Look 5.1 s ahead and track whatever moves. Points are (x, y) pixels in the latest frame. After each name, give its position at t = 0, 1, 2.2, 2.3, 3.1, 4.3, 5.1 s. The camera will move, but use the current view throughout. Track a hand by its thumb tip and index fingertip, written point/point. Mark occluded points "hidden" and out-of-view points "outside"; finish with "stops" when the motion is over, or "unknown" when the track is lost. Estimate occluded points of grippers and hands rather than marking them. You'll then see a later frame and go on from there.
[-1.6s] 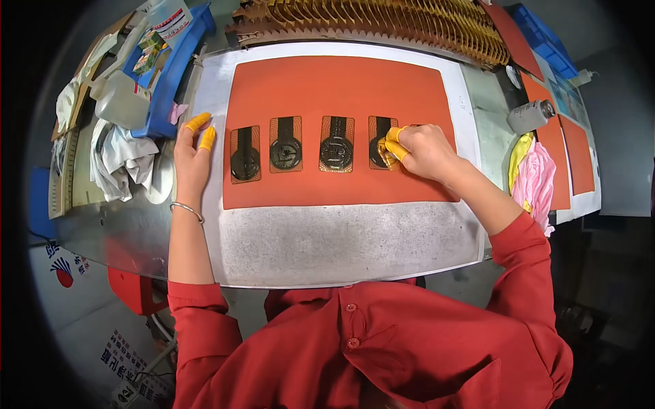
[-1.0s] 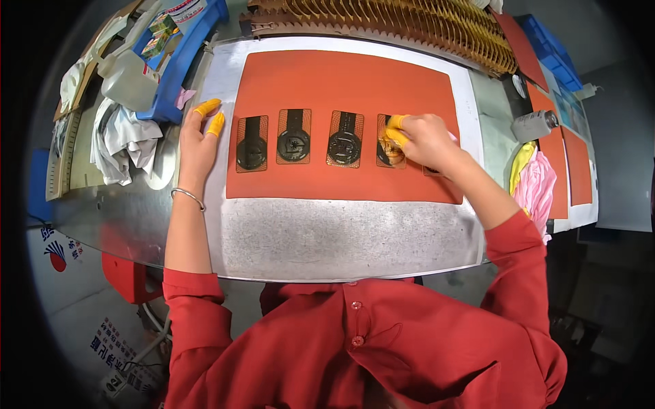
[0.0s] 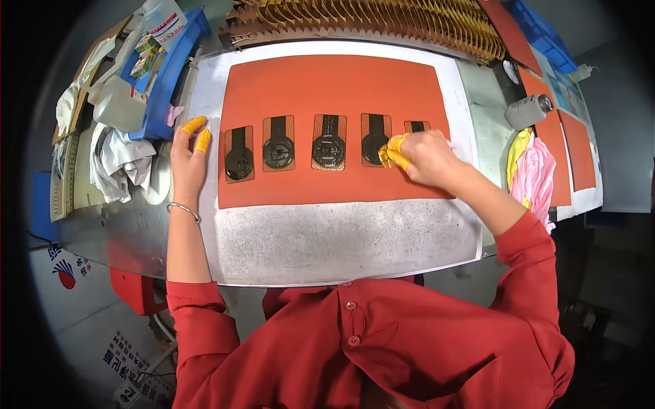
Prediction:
pink cloth-wrapped wiping pad: (448, 145) (393, 131) (413, 147) (408, 147) hidden hidden (438, 118)
right hand: (400, 156)/(401, 154) (399, 146)/(397, 140) (414, 155)/(419, 149) (409, 154)/(414, 146) (385, 111)/(388, 109) (388, 114)/(390, 112) (388, 135)/(386, 130)

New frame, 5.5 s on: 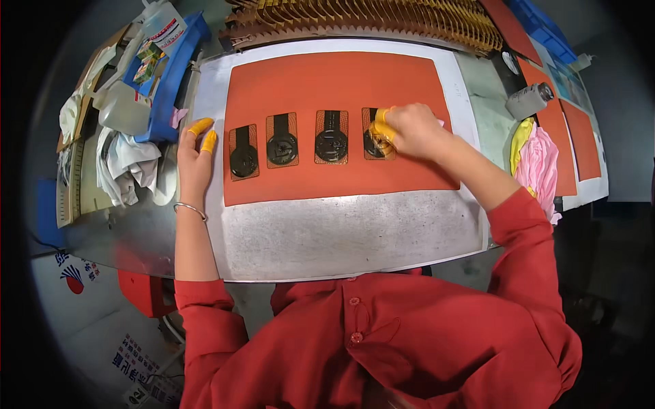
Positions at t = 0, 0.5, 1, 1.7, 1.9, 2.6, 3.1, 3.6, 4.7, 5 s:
pink cloth-wrapped wiping pad: (439, 123) (445, 136) (441, 204) (174, 54) (159, 56) (153, 59) (418, 65) (488, 194) hidden hidden
left hand: (210, 135)/(209, 123) (212, 133)/(211, 121) (196, 132)/(193, 119) (148, 102)/(118, 105) (149, 102)/(127, 103) (145, 104)/(128, 107) (242, 128)/(197, 77) (421, 164)/(423, 108) (206, 133)/(195, 117) (205, 134)/(196, 120)
right hand: (385, 134)/(389, 131) (395, 154)/(397, 152) (414, 166)/(414, 167) (153, 11)/(148, 31) (137, 22)/(131, 40) (132, 23)/(122, 46) outside/(397, 15) (480, 147)/(472, 151) (416, 145)/(422, 148) (414, 145)/(421, 148)

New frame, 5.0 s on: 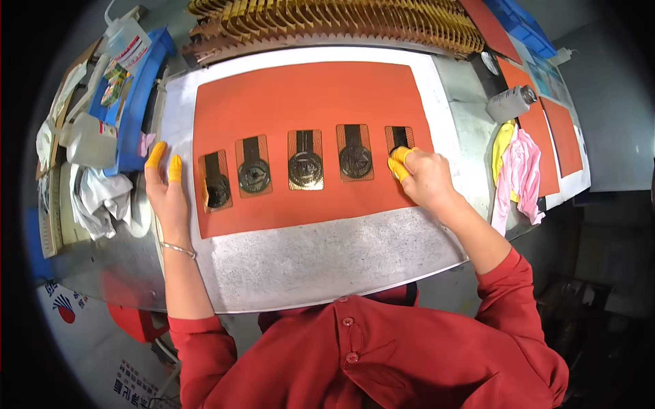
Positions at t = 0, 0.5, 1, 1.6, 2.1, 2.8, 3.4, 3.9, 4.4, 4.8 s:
pink cloth-wrapped wiping pad: hidden hidden hidden hidden hidden (388, 144) hidden hidden (347, 64) (128, 74)
left hand: (175, 159)/(165, 144) (177, 160)/(167, 146) (183, 156)/(174, 141) (177, 157)/(171, 143) (177, 158)/(172, 145) (173, 161)/(171, 147) (175, 162)/(171, 148) (175, 164)/(170, 149) (111, 169)/(85, 173) (116, 125)/(93, 135)
right hand: (393, 159)/(400, 161) (390, 154)/(396, 153) (394, 150)/(402, 152) (388, 154)/(395, 155) (389, 155)/(394, 153) (406, 159)/(402, 157) (404, 150)/(403, 148) (397, 151)/(397, 147) (312, 13)/(299, 22) (109, 43)/(98, 51)

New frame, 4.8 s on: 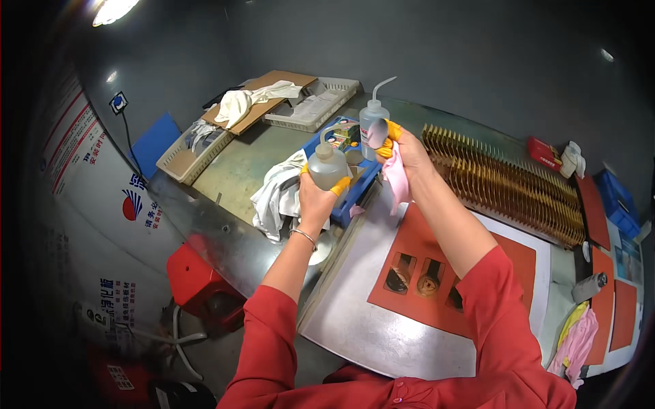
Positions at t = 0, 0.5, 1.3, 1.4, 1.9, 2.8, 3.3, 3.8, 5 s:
pink cloth-wrapped wiping pad: (390, 164) (370, 159) (512, 301) (511, 302) (507, 306) (499, 314) (503, 307) hidden hidden
translucent squeeze bottle with bent spout: (329, 171) (323, 172) (344, 182) stops
left hand: (344, 179)/(317, 166) (342, 180)/(317, 168) (382, 234)/(378, 213) (383, 233)/(378, 216) (377, 233)/(376, 220) stops
right hand: (384, 126)/(377, 125) (365, 118)/(352, 121) (511, 305)/(513, 302) (506, 300)/(508, 299) (507, 310)/(506, 307) (505, 324)/(505, 322) (504, 319)/(503, 318) (509, 303)/(511, 303) (513, 313)/(514, 311)

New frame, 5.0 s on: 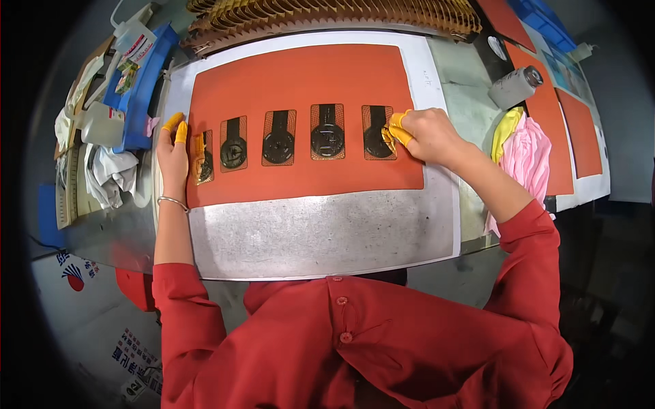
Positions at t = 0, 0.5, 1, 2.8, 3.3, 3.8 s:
right hand: (400, 136)/(400, 133) (389, 136)/(391, 134) (390, 153)/(392, 152) (397, 123)/(397, 119) (402, 144)/(402, 142) (379, 124)/(380, 121)

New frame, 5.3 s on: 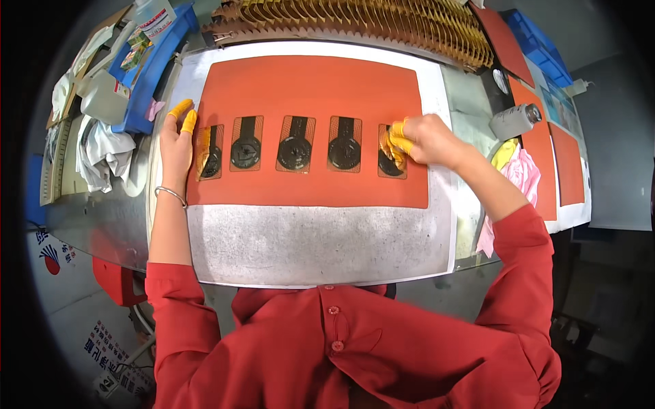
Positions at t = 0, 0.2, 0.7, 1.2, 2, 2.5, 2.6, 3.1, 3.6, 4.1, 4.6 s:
pink cloth-wrapped wiping pad: hidden hidden hidden hidden hidden hidden hidden (380, 173) (415, 129) (395, 150) hidden
right hand: (400, 140)/(404, 139) (401, 134)/(403, 133) (398, 121)/(403, 121) (407, 160)/(408, 154) (411, 166)/(411, 163) (395, 137)/(397, 134) (389, 134)/(391, 132) (383, 183)/(385, 180) (358, 146)/(360, 142) (331, 165)/(334, 161) (301, 145)/(304, 141)

